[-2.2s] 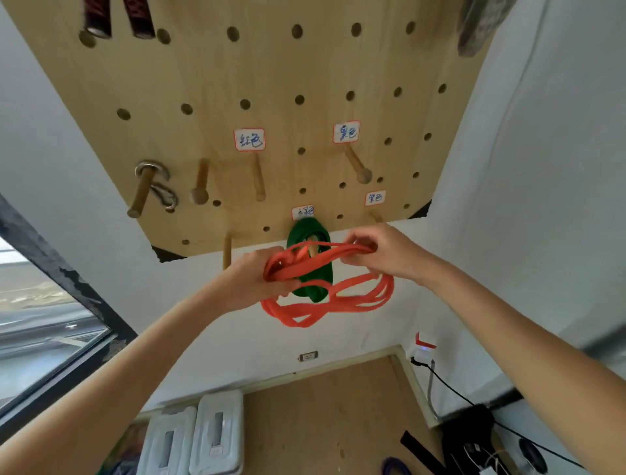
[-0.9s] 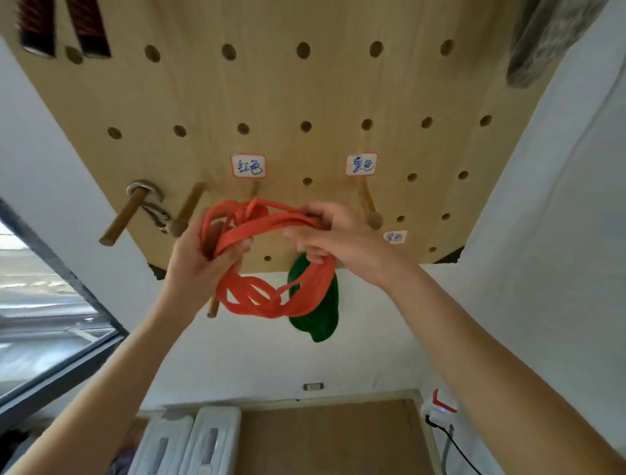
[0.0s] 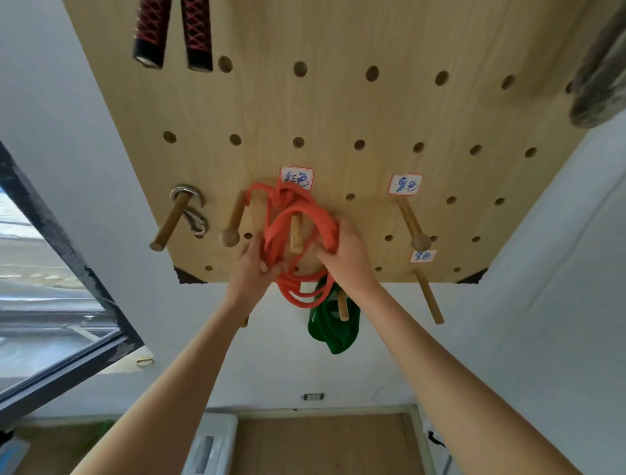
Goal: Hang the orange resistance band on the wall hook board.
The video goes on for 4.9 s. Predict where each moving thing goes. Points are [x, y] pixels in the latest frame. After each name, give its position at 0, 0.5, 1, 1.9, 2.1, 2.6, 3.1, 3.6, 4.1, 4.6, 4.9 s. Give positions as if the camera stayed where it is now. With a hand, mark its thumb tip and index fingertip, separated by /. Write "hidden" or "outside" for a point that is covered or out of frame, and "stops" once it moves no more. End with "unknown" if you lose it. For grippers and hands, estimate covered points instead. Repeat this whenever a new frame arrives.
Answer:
left hand: [284, 259]/[271, 243] [288, 265]/[266, 242] [290, 226]/[281, 212] [274, 225]/[267, 197] [282, 214]/[273, 181] [283, 220]/[279, 181] [286, 252]/[284, 238] [273, 279]/[251, 255] [262, 316]/[265, 290] outside outside
right hand: [309, 240]/[319, 229] [298, 240]/[311, 211] [304, 223]/[304, 199] [298, 204]/[284, 175] [302, 201]/[299, 176] [301, 203]/[309, 180] [303, 227]/[312, 211] [305, 250]/[320, 235] [327, 268]/[331, 260] outside outside

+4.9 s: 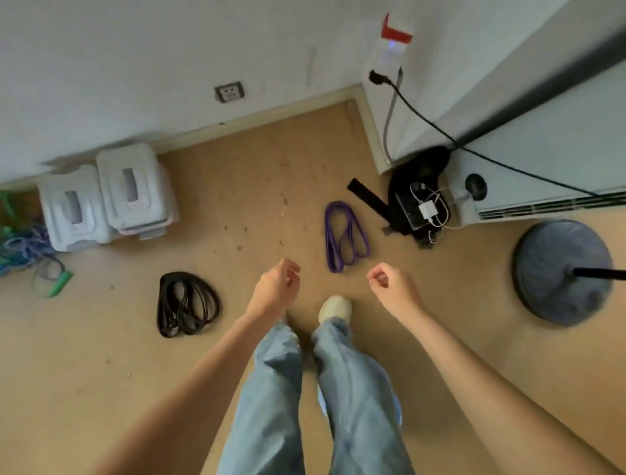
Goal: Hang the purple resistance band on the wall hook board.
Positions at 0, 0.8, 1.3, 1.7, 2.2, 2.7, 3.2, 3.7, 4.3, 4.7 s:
purple resistance band: [344, 237] [345, 234] [339, 233] [336, 232] [333, 233] [319, 231] [198, 237] [49, 132] hidden hidden
left hand: [292, 278]/[298, 272] [330, 262]/[328, 265] [318, 262]/[321, 262] [316, 259]/[316, 260] [318, 258]/[315, 259] [305, 234]/[296, 238] [194, 229]/[197, 210] outside/[113, 45] unknown
right hand: [372, 282]/[367, 282] [339, 258]/[343, 259] [362, 258]/[362, 252] [345, 258]/[344, 251] [345, 260]/[344, 257] [339, 237]/[338, 240] [213, 238]/[215, 233] outside/[59, 59] unknown

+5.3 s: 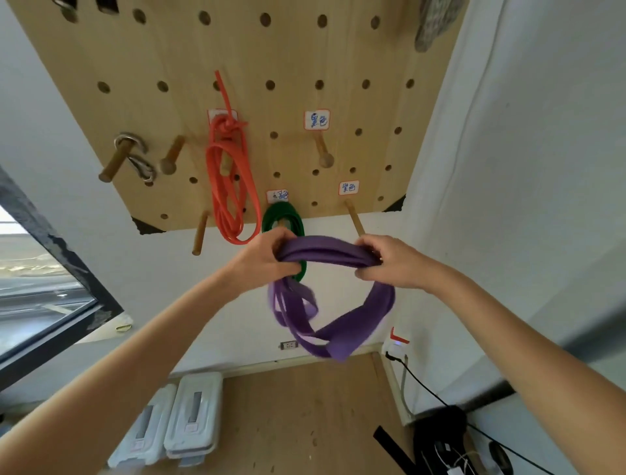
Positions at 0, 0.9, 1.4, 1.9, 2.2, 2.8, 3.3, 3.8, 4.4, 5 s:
purple resistance band: [331, 297] [321, 295] [306, 306] [328, 311] [328, 305] [320, 323] [316, 328] [346, 309] [348, 281] [334, 256]
left hand: [297, 269]/[300, 250] [312, 251]/[315, 255] [301, 255]/[314, 272] [289, 260]/[302, 262] [281, 251]/[283, 252] [326, 228]/[349, 285] [327, 288]/[322, 287] [351, 271]/[352, 257] [352, 241]/[346, 230] [346, 219]/[341, 216]
right hand: [354, 274]/[349, 261] [315, 255]/[318, 245] [325, 253]/[322, 272] [350, 250]/[338, 253] [359, 270]/[370, 259] [330, 284]/[314, 265] [331, 294]/[321, 264] [361, 278]/[355, 262] [371, 238]/[373, 232] [360, 227]/[364, 220]

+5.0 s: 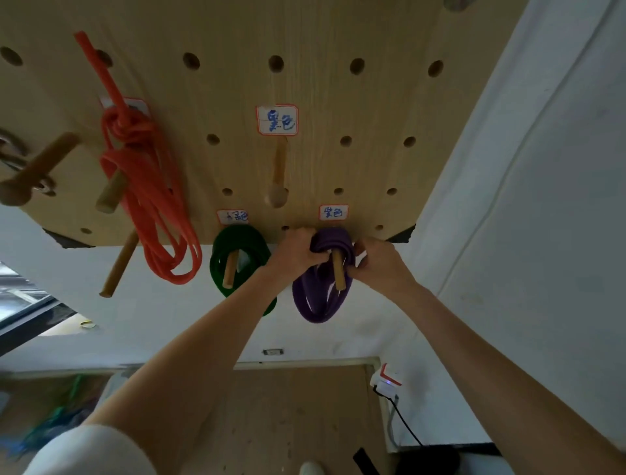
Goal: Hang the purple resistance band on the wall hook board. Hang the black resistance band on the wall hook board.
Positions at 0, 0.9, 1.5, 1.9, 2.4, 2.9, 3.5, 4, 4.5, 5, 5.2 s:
left hand: [327, 252]/[322, 247] [320, 259]/[313, 246] outside outside outside outside outside outside outside outside outside
right hand: [345, 265]/[353, 254] [355, 248]/[361, 238] outside outside outside outside outside outside outside outside outside

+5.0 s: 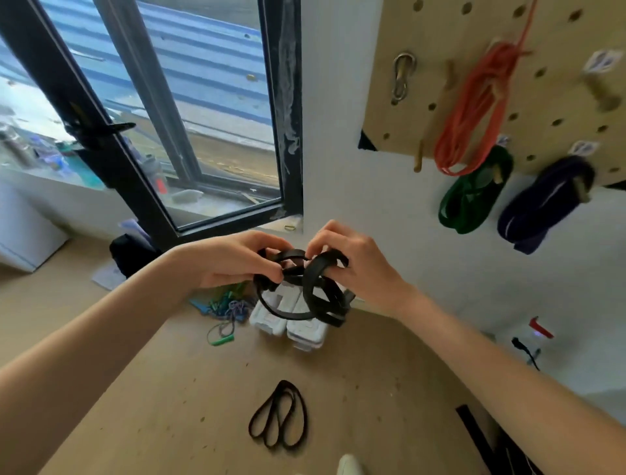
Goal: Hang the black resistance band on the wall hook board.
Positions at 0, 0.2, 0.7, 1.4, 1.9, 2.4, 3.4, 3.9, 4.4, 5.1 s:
knotted black resistance band: [305, 289] [305, 295] [363, 283] [492, 201] [519, 205] [512, 217] [516, 213] [529, 204] [529, 207] [522, 210]
left hand: [282, 284]/[301, 268] [292, 270]/[311, 257] [405, 239]/[406, 213] [549, 161]/[569, 144] [623, 141]/[614, 141] [518, 151]/[514, 150] [559, 141]/[564, 137] [571, 128]/[569, 131] [561, 125]/[558, 129] outside
right hand: [313, 266]/[309, 255] [312, 264]/[314, 249] [384, 237]/[384, 209] [573, 156]/[589, 151] [596, 151]/[601, 145] outside outside/[605, 182] outside outside [596, 146]/[619, 123]

